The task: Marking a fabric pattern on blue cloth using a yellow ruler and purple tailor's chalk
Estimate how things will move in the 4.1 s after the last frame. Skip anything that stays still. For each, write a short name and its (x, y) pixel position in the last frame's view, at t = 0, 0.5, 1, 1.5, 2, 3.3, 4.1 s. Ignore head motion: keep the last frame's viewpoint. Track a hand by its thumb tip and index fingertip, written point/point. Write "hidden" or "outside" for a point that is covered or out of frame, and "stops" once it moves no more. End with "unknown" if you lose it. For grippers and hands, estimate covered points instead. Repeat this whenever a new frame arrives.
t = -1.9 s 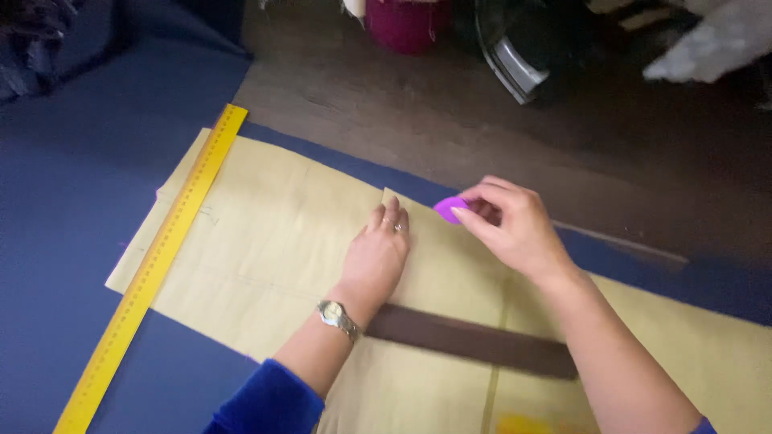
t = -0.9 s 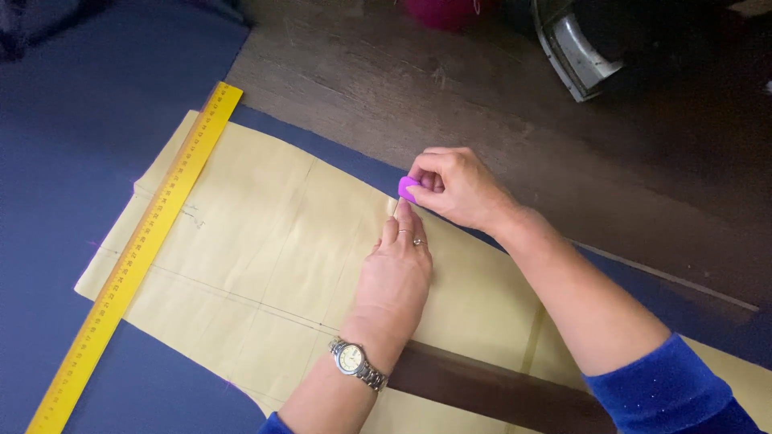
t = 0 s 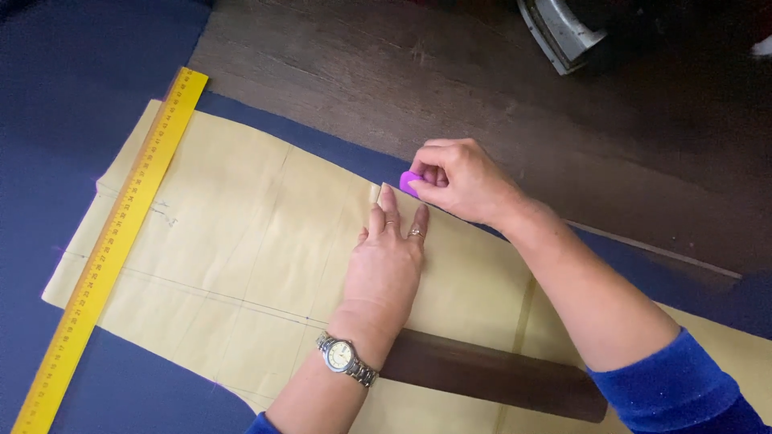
purple tailor's chalk: (410, 183) (443, 199) (441, 197) (477, 214) (483, 214) (512, 230) (547, 245)
left hand: (403, 251)/(421, 210) (405, 251)/(422, 213) (408, 257)/(432, 218) (408, 258)/(442, 224) (462, 279)/(479, 246) (482, 281)/(512, 252) (482, 278)/(515, 253)
right hand: (415, 182)/(416, 183) (447, 199)/(448, 202) (444, 199)/(446, 199) (483, 218)/(483, 219) (486, 215)/(488, 214) (516, 230)/(519, 231) (548, 246)/(549, 248)

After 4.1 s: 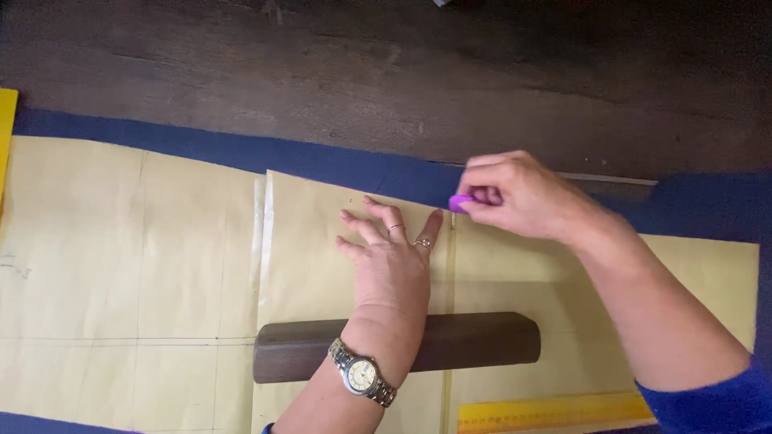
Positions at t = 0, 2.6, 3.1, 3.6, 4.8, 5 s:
purple tailor's chalk: (461, 203) hidden outside (358, 242) (332, 172) (345, 167)
yellow-orange plastic ruler: (591, 411) (667, 390) (149, 325) (254, 201) (280, 191) (290, 189)
left hand: (408, 251)/(439, 215) (551, 432)/(541, 408) (316, 429)/(307, 395) (72, 367)/(90, 345) (213, 200)/(141, 145) (208, 192)/(122, 144)

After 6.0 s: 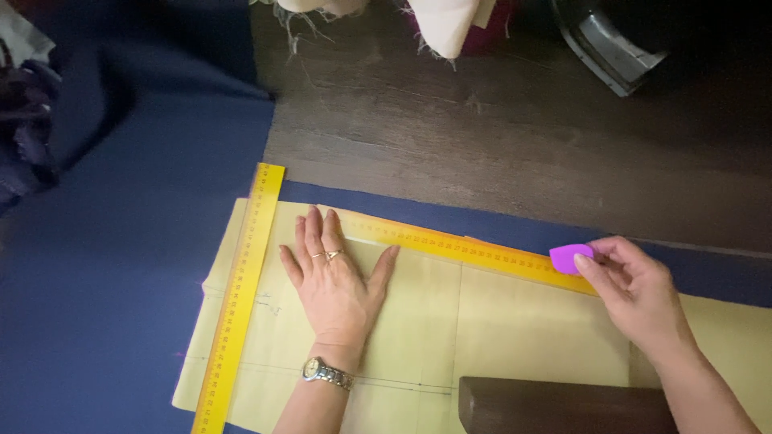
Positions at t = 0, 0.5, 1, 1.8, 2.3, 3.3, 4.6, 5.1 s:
purple tailor's chalk: (571, 258) (567, 254) (481, 230) (473, 232) (422, 218) (526, 267) (383, 212) (363, 206)
yellow-orange plastic ruler: (472, 251) (480, 253) (481, 251) (481, 251) (481, 251) (469, 255) (464, 265) (464, 265)
left hand: (395, 248)/(330, 212) (396, 249)/(338, 208) (398, 247)/(338, 210) (403, 253)/(340, 213) (400, 251)/(338, 212) (373, 257)/(327, 221) (360, 262)/(350, 228) (366, 265)/(363, 224)
right hand: (581, 265)/(582, 263) (574, 260)/(572, 256) (489, 237)/(487, 230) (482, 239)/(483, 238) (426, 222)/(428, 221) (528, 276)/(526, 274) (390, 218)/(391, 208) (369, 209)/(370, 205)

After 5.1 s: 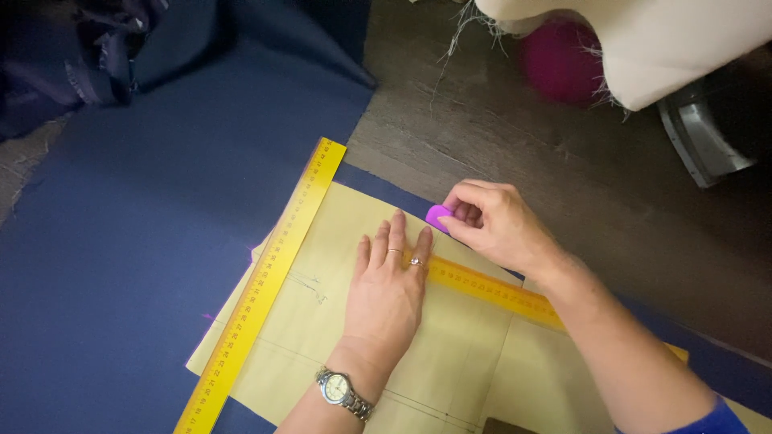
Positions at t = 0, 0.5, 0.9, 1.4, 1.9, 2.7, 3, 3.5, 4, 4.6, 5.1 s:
purple tailor's chalk: (439, 217) (434, 215) (421, 207) (424, 206) (423, 207) (410, 201) (410, 197) (410, 201) (405, 198) (397, 194) (393, 194)
left hand: (419, 275)/(426, 234) (417, 276)/(429, 235) (417, 278)/(431, 236) (427, 273)/(414, 225) (427, 273)/(417, 224) (427, 273)/(415, 222) (426, 275)/(404, 221) (427, 278)/(401, 220) (427, 277)/(401, 218) (426, 278)/(391, 215) (424, 282)/(391, 215)
right hand: (444, 222)/(447, 218) (439, 216)/(440, 216) (424, 211)/(427, 209) (428, 210)/(430, 206) (428, 209)/(430, 207) (414, 202)/(418, 201) (416, 197)/(417, 196) (415, 202)/(417, 200) (410, 200)/(412, 199) (402, 196)/(404, 194) (398, 195)/(399, 194)

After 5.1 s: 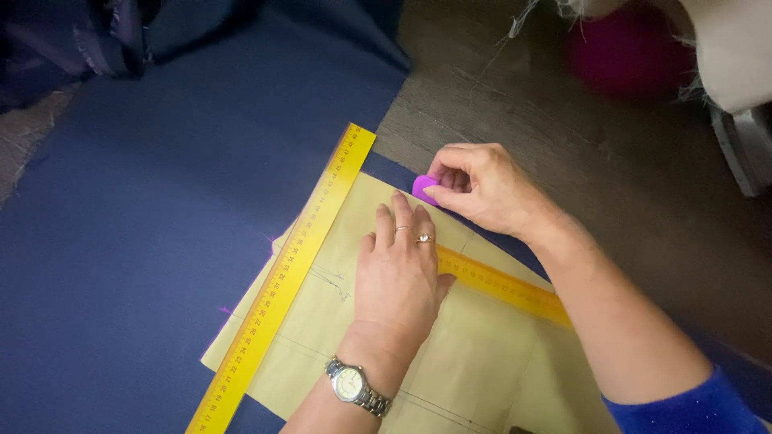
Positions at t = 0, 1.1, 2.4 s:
purple tailor's chalk: (426, 189) (408, 180) (399, 177)
left hand: (450, 282)/(419, 211) (450, 281)/(410, 204) (430, 260)/(403, 205)
right hand: (432, 190)/(433, 189) (413, 182)/(415, 179) (403, 179)/(405, 176)

